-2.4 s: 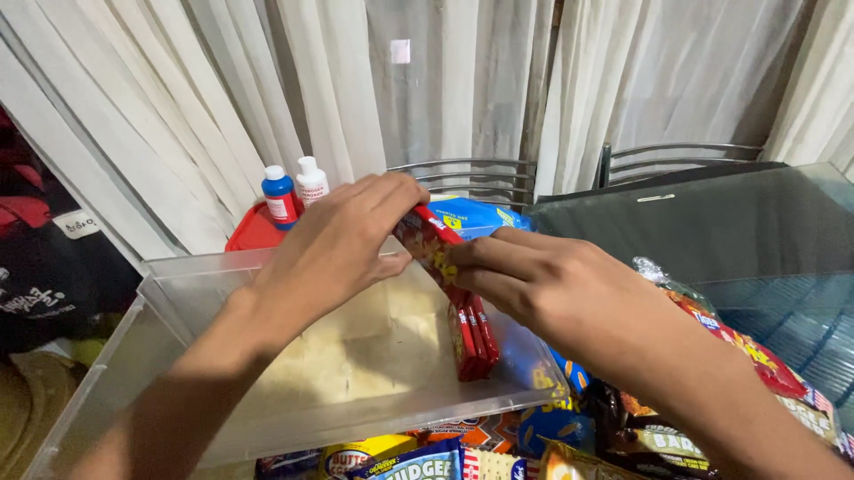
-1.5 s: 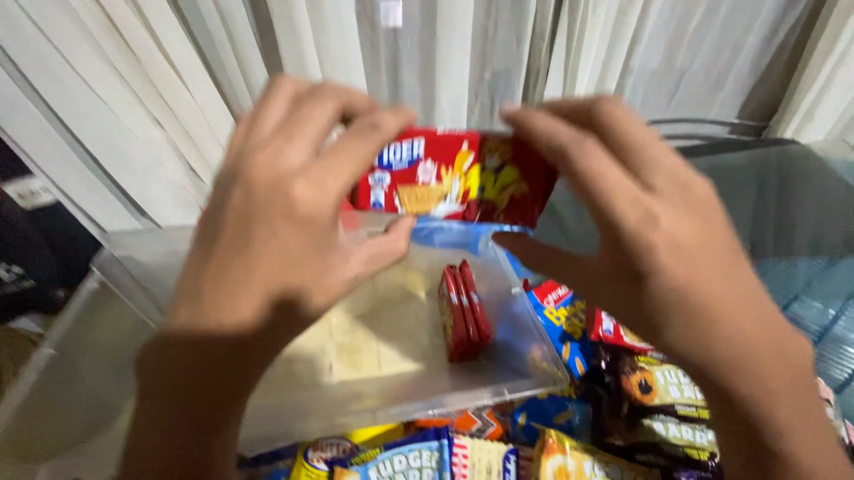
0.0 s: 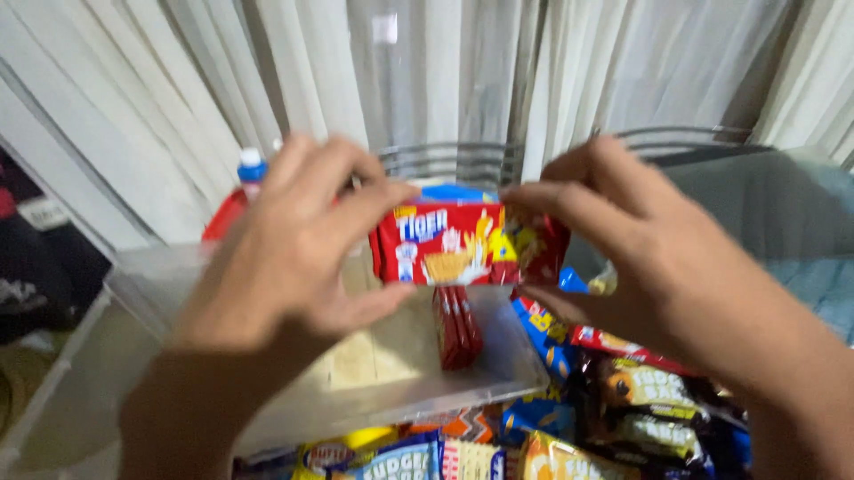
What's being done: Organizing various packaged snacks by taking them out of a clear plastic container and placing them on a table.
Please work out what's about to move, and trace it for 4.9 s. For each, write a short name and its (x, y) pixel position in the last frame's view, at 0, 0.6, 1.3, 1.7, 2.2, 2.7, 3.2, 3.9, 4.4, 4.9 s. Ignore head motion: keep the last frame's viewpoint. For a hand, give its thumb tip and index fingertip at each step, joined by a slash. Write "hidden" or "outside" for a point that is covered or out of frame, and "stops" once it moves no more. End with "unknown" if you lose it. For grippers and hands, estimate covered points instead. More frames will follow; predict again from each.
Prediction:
red Tiger biscuit pack: (467, 244) (632, 298) (646, 297) (627, 298) stops
red Tiger biscuit pack: (447, 329) (447, 329) (447, 329) (447, 329) (447, 329) (447, 329) (447, 329) (423, 283) (429, 283) (399, 277)
left hand: (405, 282)/(400, 196) (592, 340)/(600, 258) (621, 318)/(614, 287) (595, 327)/(588, 280) (514, 287)/(503, 254) (445, 304)/(446, 270) (403, 298)/(422, 276) (394, 296)/(435, 276) (409, 296)/(428, 281) (401, 281)/(420, 250)
right hand: (540, 286)/(511, 199) (708, 344)/(708, 258) (715, 319)/(706, 276) (719, 338)/(727, 290) (705, 334)/(715, 299) (635, 350)/(636, 305) (480, 345)/(474, 318) (410, 336)/(417, 338) (405, 336)/(414, 337) (417, 322)/(408, 305)

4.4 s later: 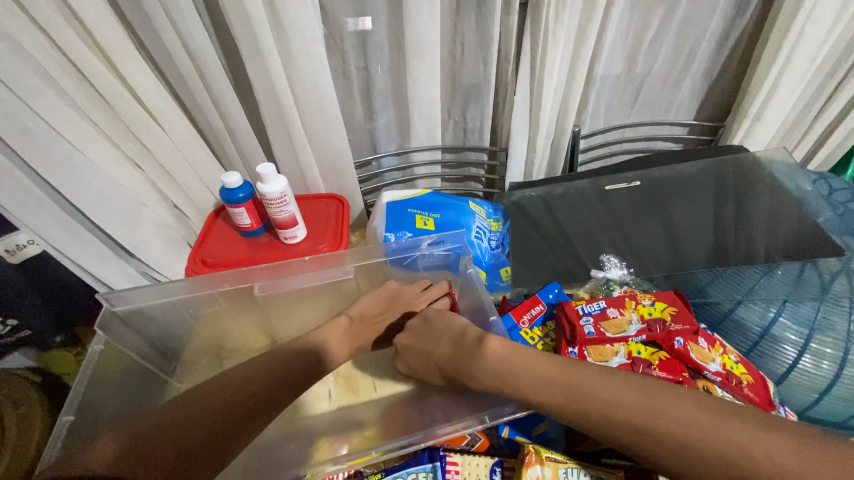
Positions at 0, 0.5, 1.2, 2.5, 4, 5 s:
red Tiger biscuit pack: (440, 307) (415, 310) (430, 268) (450, 397) (489, 447) (511, 456)
left hand: (421, 320)/(440, 305) (415, 311)/(434, 280) (396, 292)/(398, 222) (419, 448)/(379, 404) outside/(428, 466) outside/(459, 466)
right hand: (421, 363)/(429, 362) (439, 359)/(429, 342) (457, 342)/(446, 237) (502, 438)/(519, 355) outside/(550, 408) outside/(566, 444)

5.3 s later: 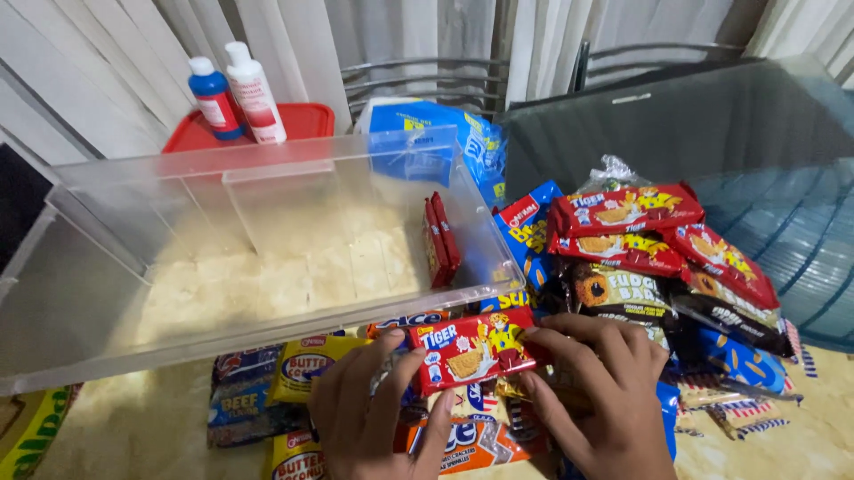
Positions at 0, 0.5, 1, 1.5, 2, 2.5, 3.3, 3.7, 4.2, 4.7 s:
red Tiger biscuit pack: (435, 241) (435, 241) (435, 241) (416, 200) (416, 203) (394, 199) (314, 119) (285, 57) (322, 65) (347, 81)
left hand: (447, 397)/(417, 355) (335, 290)/(315, 242) (370, 224)/(380, 189) (385, 218)/(422, 187) (380, 224)/(419, 198) (371, 247)/(421, 190) (314, 188)/(310, 83) (290, 165)/(270, 22) (292, 169)/(264, 44) (318, 176)/(296, 48)
right hand: (527, 383)/(534, 335) (549, 323)/(539, 257) (424, 271)/(405, 242) (426, 271)/(434, 270) (421, 267)/(426, 258) (403, 256)/(403, 242) (389, 214)/(379, 52) (391, 163)/(367, 33) (432, 152)/(408, 34) (459, 169)/(427, 49)

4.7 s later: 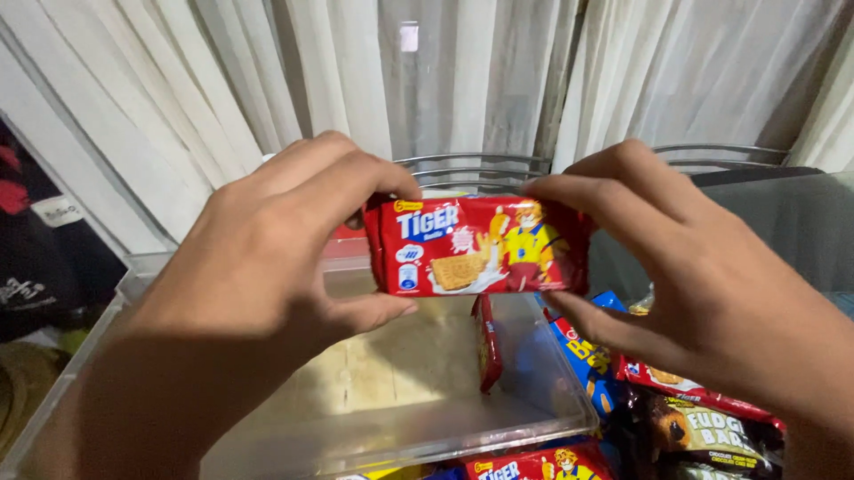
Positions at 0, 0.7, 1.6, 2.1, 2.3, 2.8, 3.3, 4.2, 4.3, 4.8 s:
red Tiger biscuit pack: (478, 245) (524, 253) (538, 282) (592, 291) (665, 304) (742, 359) (742, 369) (654, 366) stops
left hand: (414, 316)/(409, 192) (453, 313)/(450, 202) (472, 333)/(466, 224) (502, 344)/(509, 229) (567, 350)/(567, 251) (644, 393)/(636, 340) (638, 397)/(655, 332) (500, 302)/(491, 235) (474, 301)/(461, 238) (457, 305)/(440, 275)
right hand: (558, 307)/(533, 188) (609, 298)/(578, 201) (614, 322)/(586, 215) (666, 345)/(626, 230) (740, 359)/(688, 252) (758, 408)/(735, 325) (767, 424)/(745, 326) (597, 385)/(548, 310) (552, 384)/(508, 320) (506, 397)/(494, 371)

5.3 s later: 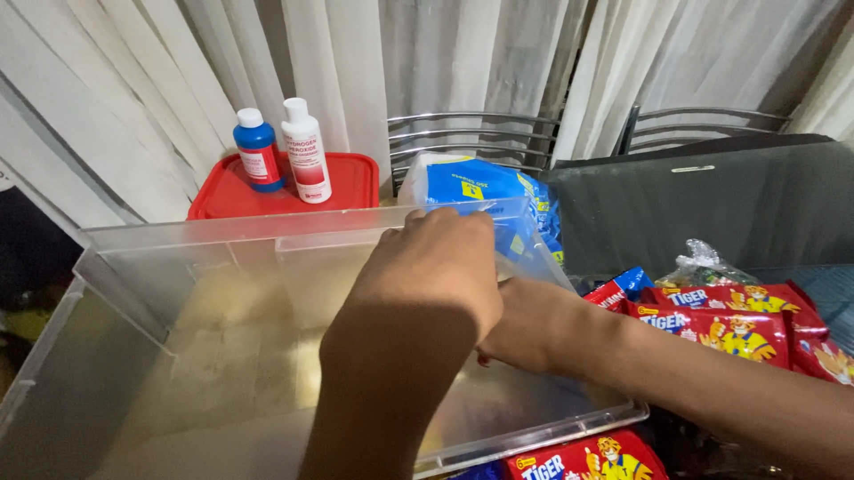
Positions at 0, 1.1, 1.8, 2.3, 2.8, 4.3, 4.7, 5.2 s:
red Tiger biscuit pack: (491, 327) (608, 265) (585, 187) (595, 187) (621, 209) outside outside outside
left hand: (470, 286)/(464, 269) (498, 247)/(592, 141) (515, 235)/(523, 106) (531, 253)/(529, 121) (549, 276)/(563, 143) outside outside outside
right hand: (486, 358)/(492, 351) (682, 364)/(617, 291) (675, 258)/(703, 78) (659, 259)/(672, 118) (704, 280)/(718, 148) outside outside outside

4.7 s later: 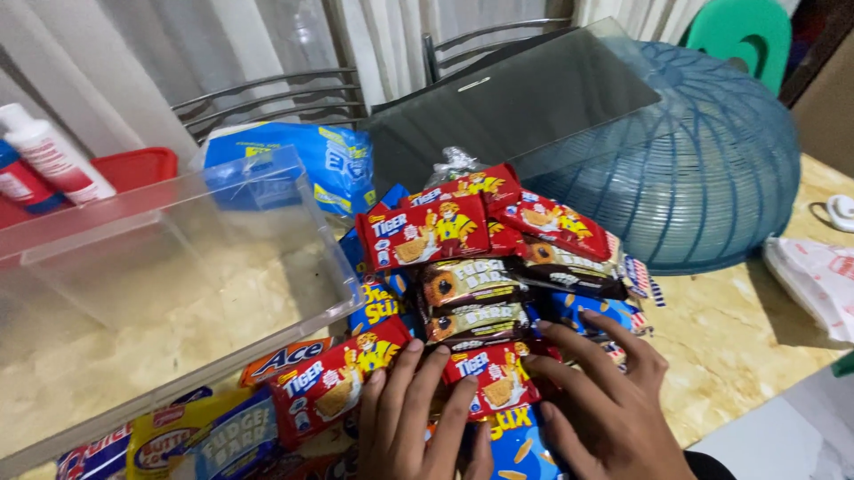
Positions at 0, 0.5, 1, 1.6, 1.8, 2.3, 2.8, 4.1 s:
red Tiger biscuit pack: (491, 379) (508, 371) stops
left hand: (479, 427)/(467, 382) (471, 418)/(453, 374) (456, 430)/(432, 383) (454, 442)/(427, 389) (455, 441)/(428, 389) (453, 441)/(420, 388) (446, 462)/(417, 408) outside
right hand: (546, 405)/(534, 363) (545, 402)/(550, 343) (553, 405)/(565, 332) (559, 399)/(589, 319) (559, 397)/(590, 317) (559, 399)/(587, 323) (565, 405)/(599, 327) outside

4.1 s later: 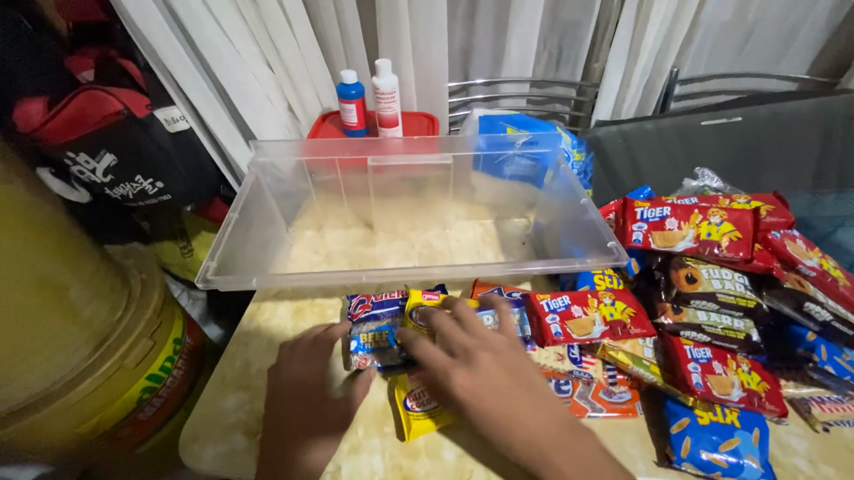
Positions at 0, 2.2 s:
dark blue beef noodle packet: (378, 331) (638, 270)
left hand: (368, 372)/(347, 326) (642, 311)/(636, 274)
right hand: (430, 374)/(404, 323) (759, 326)/(792, 271)

